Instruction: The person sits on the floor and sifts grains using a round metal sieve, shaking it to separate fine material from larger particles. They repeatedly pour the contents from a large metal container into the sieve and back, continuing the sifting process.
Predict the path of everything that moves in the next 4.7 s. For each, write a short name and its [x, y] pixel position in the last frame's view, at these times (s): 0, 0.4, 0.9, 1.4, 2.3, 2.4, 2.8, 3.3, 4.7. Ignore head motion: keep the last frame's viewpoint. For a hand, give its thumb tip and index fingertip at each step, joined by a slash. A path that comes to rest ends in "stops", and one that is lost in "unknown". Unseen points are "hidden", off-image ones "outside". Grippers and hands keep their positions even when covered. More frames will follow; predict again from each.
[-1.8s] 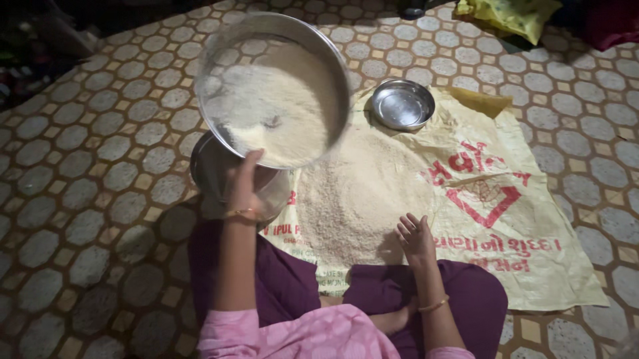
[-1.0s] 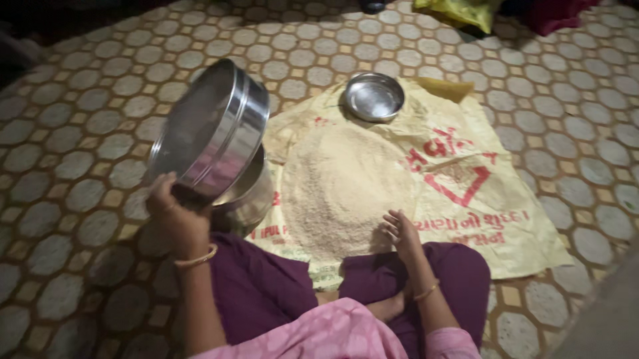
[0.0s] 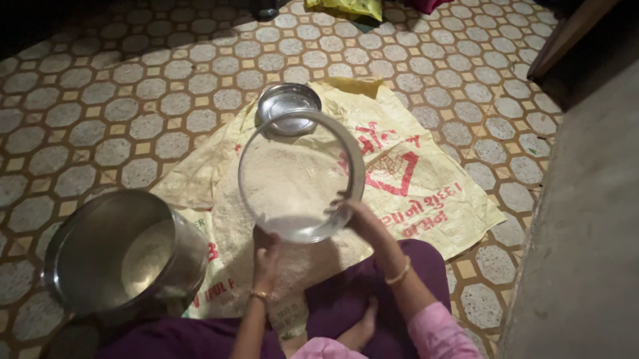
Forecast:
round metal sieve: [301, 177] [364, 134] [322, 165] [331, 188] [302, 224] [304, 215] [307, 197] [299, 219] [290, 228]
left hand: [276, 231]/[264, 219] [258, 232]/[240, 223] [254, 236]/[239, 226] [242, 245]/[232, 238] [225, 247]/[234, 240] [224, 247]/[233, 239] [221, 250]/[235, 241] [215, 247]/[232, 238] [244, 250]/[241, 249]
right hand: [343, 197]/[339, 187] [383, 172]/[401, 159] [355, 193]/[367, 174] [358, 216]/[369, 211] [349, 219]/[348, 222] [350, 217]/[347, 221] [350, 216]/[348, 218] [347, 218]/[345, 222] [335, 223]/[334, 220]

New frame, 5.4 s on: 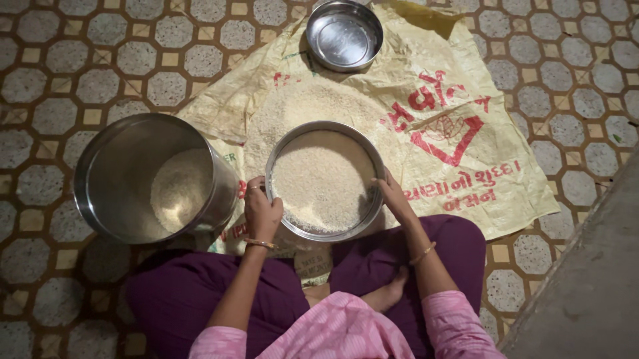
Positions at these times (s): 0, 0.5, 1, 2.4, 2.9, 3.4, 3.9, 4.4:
left hand: [275, 196]/[264, 178] [281, 188]/[271, 167] [345, 215]/[350, 206] [310, 161]/[295, 152] [347, 211]/[338, 189] [350, 215]/[334, 190] [359, 175]/[342, 152] [327, 213]/[326, 212]

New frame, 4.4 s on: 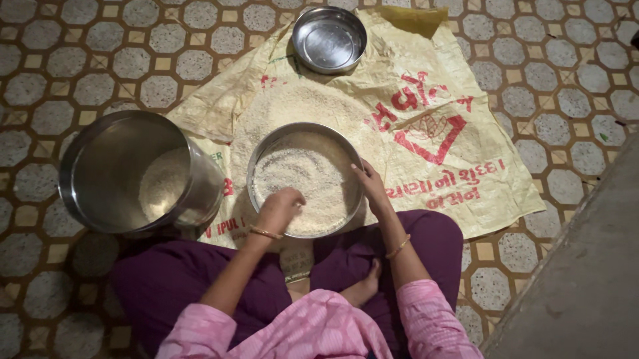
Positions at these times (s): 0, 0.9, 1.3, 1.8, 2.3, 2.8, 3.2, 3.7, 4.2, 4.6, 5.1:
round metal sieve: [306, 179] [309, 179] [309, 179] [308, 178] [306, 179] [308, 180] [308, 179] [306, 179] [320, 169] [317, 163] [321, 160]
left hand: [303, 206]/[304, 205] [268, 174]/[269, 156] [293, 193]/[300, 179] [357, 185]/[357, 182] [268, 165]/[271, 155] [319, 211]/[311, 220] [292, 180]/[294, 170] [322, 197]/[325, 179] [232, 184]/[235, 174] [240, 182]/[249, 175] [233, 183]/[245, 170]
right hand: [354, 167]/[354, 159] [356, 166]/[354, 161] [356, 166]/[354, 161] [356, 168]/[355, 161] [354, 169]/[354, 161] [355, 168]/[354, 162] [355, 168]/[353, 162] [354, 169]/[353, 162] [372, 161]/[370, 160] [371, 162]/[365, 163] [376, 163]/[369, 165]

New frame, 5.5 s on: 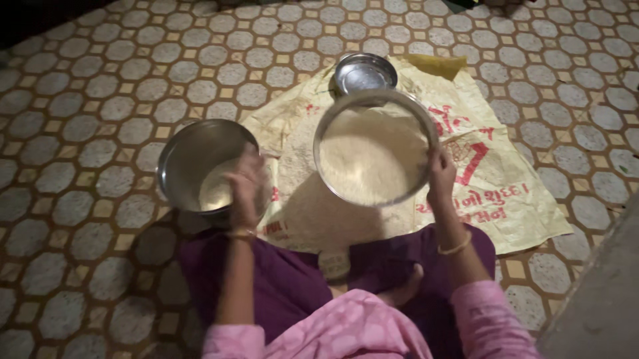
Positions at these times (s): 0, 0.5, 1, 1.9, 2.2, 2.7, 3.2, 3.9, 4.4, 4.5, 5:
round metal sieve: [375, 148] [238, 78] [154, 129] [204, 133] [336, 76] [346, 89] [343, 105] [407, 141] [376, 175] [376, 170] [385, 160]
left hand: [223, 168]/[248, 148] [122, 139]/[156, 119] [126, 143]/[151, 140] [160, 133]/[163, 130] [271, 140]/[253, 120] [322, 168]/[303, 154] [321, 169]/[302, 160] [327, 168]/[311, 153] [315, 175]/[309, 158] [309, 176]/[306, 162] [299, 181]/[309, 174]
right hand: [434, 148]/[426, 149] [309, 66]/[317, 40] [224, 146]/[210, 112] [288, 151]/[291, 106] [373, 123]/[397, 91] [379, 103]/[387, 82] [378, 94]/[373, 75] [460, 141]/[455, 150] [431, 176]/[416, 187] stops

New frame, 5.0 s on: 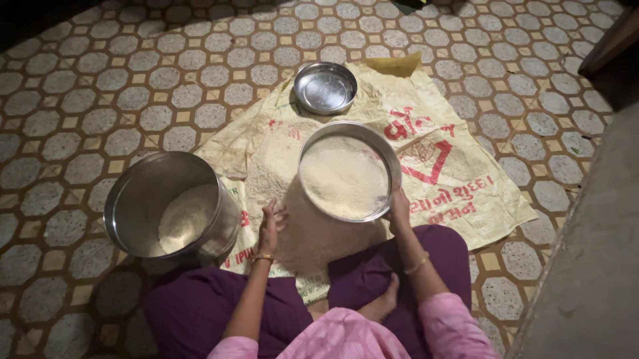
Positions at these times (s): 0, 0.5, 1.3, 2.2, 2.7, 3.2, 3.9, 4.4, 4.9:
round metal sieve: [349, 172] [346, 188] [306, 189] [315, 194] [314, 191] [313, 192] [318, 188] [320, 187] [315, 178]
left hand: [264, 208]/[275, 198] [311, 221]/[290, 197] [271, 207]/[261, 196] [276, 203]/[275, 200] [273, 200]/[267, 194] [277, 203]/[275, 198] [280, 207]/[269, 191] [281, 206]/[278, 198] [291, 214]/[272, 204]
right hand: [395, 185]/[386, 189] [391, 186]/[384, 187] [382, 191]/[362, 185] [392, 191]/[367, 190] [393, 189]/[368, 189] [392, 193]/[366, 191] [395, 187]/[367, 186] [398, 186]/[367, 186] [361, 195]/[358, 189]

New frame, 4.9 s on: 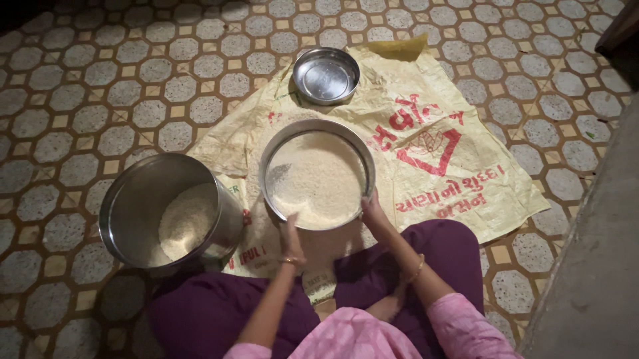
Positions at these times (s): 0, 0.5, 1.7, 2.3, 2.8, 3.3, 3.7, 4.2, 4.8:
round metal sieve: [318, 174] [345, 193] [310, 189] [343, 193] [346, 191] [330, 179] [327, 180] [305, 186] [340, 188]
left hand: [293, 212]/[273, 201] [303, 207]/[283, 184] [272, 198]/[269, 200] [299, 205]/[285, 193] [308, 213]/[292, 200] [292, 204]/[267, 190] [289, 201]/[275, 188] [268, 194]/[270, 196] [302, 211]/[293, 201]
right hand: [366, 191]/[362, 184] [399, 179]/[382, 177] [396, 180]/[365, 182] [404, 175]/[374, 178] [406, 176]/[376, 182] [383, 187]/[368, 181] [373, 200]/[376, 185] [388, 186]/[365, 182] [403, 177]/[378, 176]

